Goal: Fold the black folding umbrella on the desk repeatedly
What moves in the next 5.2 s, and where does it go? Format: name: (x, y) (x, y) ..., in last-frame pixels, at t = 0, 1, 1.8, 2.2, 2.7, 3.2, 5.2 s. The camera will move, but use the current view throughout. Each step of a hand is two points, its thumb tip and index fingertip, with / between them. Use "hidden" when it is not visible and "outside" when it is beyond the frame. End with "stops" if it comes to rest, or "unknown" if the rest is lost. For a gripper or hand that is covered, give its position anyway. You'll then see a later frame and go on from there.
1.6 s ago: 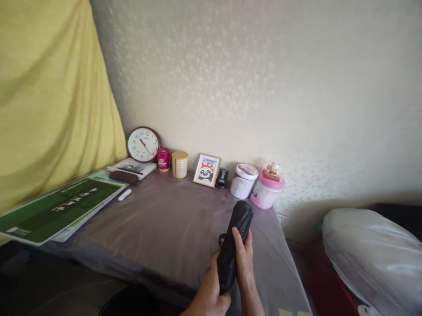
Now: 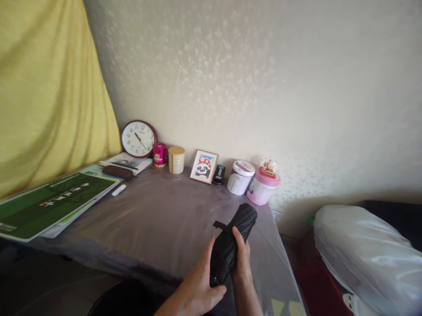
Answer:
black folding umbrella: (231, 244) (222, 247) (219, 248) (219, 253) (219, 254) (223, 254) (220, 250)
left hand: (219, 286)/(214, 235) (206, 273)/(217, 242) (206, 279)/(219, 251) (204, 287)/(213, 248) (199, 287)/(212, 249) (194, 285)/(213, 254) (201, 294)/(189, 299)
right hand: (235, 229)/(233, 226) (227, 247)/(227, 236) (219, 242)/(220, 245) (219, 237)/(220, 234) (221, 241)/(218, 233) (246, 253)/(242, 246) unknown

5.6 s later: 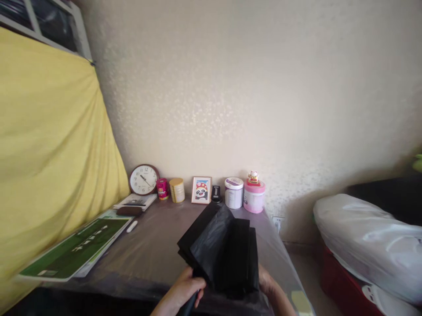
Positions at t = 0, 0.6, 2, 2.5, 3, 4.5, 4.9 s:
black folding umbrella: (218, 251) (233, 256) (235, 265) (233, 261) (232, 261) (228, 260) (227, 259)
left hand: (209, 281)/(205, 281) (208, 281)/(210, 250) (210, 304)/(219, 271) (220, 298)/(225, 263) (219, 297)/(223, 260) stops

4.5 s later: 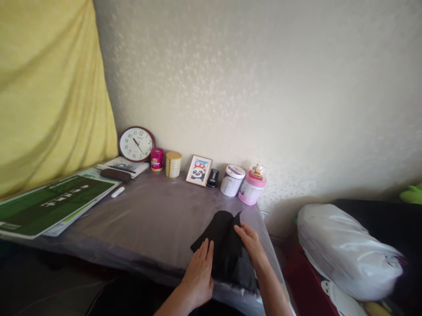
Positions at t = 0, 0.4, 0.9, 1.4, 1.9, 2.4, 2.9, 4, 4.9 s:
left hand: (205, 283)/(212, 243) (206, 281)/(213, 244) (209, 266)/(206, 245) (214, 275)/(222, 252) (207, 280)/(216, 247) (207, 282)/(213, 244) (207, 280)/(213, 243) (204, 278)/(211, 242) (207, 274)/(206, 249)
right hand: (236, 226)/(232, 227) (218, 221)/(216, 219) (213, 223)/(210, 223) (209, 234)/(203, 233) (211, 234)/(204, 233) (217, 213)/(212, 217) (217, 222)/(213, 221) (246, 244)/(244, 247) (211, 219)/(213, 218)

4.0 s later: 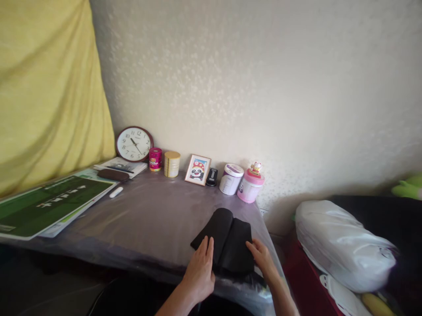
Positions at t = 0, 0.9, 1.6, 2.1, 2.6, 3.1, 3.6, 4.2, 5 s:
black folding umbrella: (224, 243) (219, 242) (220, 241) (218, 241) (218, 240) (219, 241) (221, 241) (217, 240) (215, 238)
left hand: (206, 275)/(212, 239) (208, 270)/(207, 247) (207, 276)/(214, 240) (203, 278)/(210, 239) (203, 276)/(210, 239) (202, 274)/(210, 239) (202, 272)/(209, 238) (201, 275)/(209, 239) (208, 259)/(207, 240)
right hand: (246, 240)/(244, 243) (211, 217)/(213, 215) (209, 227)/(203, 227) (217, 214)/(212, 213) (213, 228)/(206, 228) (239, 217)/(238, 215) (245, 234)/(245, 234) (227, 214)/(224, 214) (209, 217)/(210, 213)

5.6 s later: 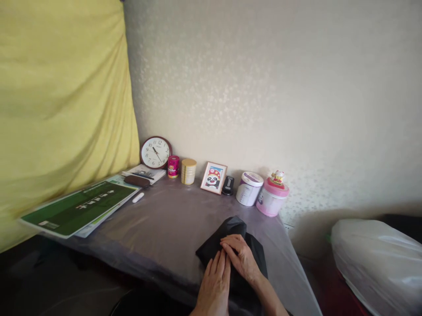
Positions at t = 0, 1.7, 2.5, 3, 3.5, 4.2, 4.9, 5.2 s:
black folding umbrella: (232, 256) (234, 259) (268, 265) (248, 260) (250, 267) (251, 269) (243, 269) (246, 271)
left hand: (223, 301)/(228, 255) (214, 284)/(221, 250) (238, 277)/(231, 273) (231, 279)/(228, 264) (223, 288)/(222, 255) (223, 292)/(224, 257) (226, 294)/(224, 263) (230, 306)/(241, 262)
right hand: (225, 243)/(219, 242) (262, 259)/(256, 251) unknown

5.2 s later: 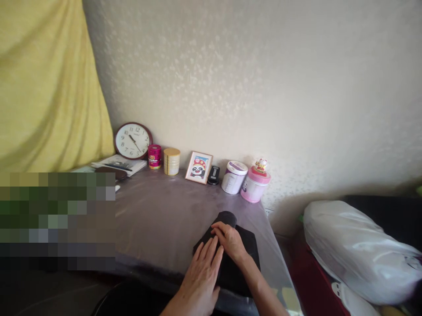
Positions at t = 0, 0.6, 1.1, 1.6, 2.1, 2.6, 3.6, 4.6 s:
left hand: (212, 288)/(224, 247) (206, 299)/(220, 250) (203, 301)/(219, 250) (201, 290)/(218, 248) (202, 291)/(216, 248) (204, 288)/(215, 250) (215, 276)/(217, 246) (211, 276)/(213, 246)
right hand: (216, 228)/(211, 228) (221, 212)/(220, 219) (219, 215)/(216, 221) (256, 233)/(253, 235) (243, 233)/(240, 232) (219, 222)/(219, 220) (215, 229)/(209, 228) (254, 227)/(250, 227)

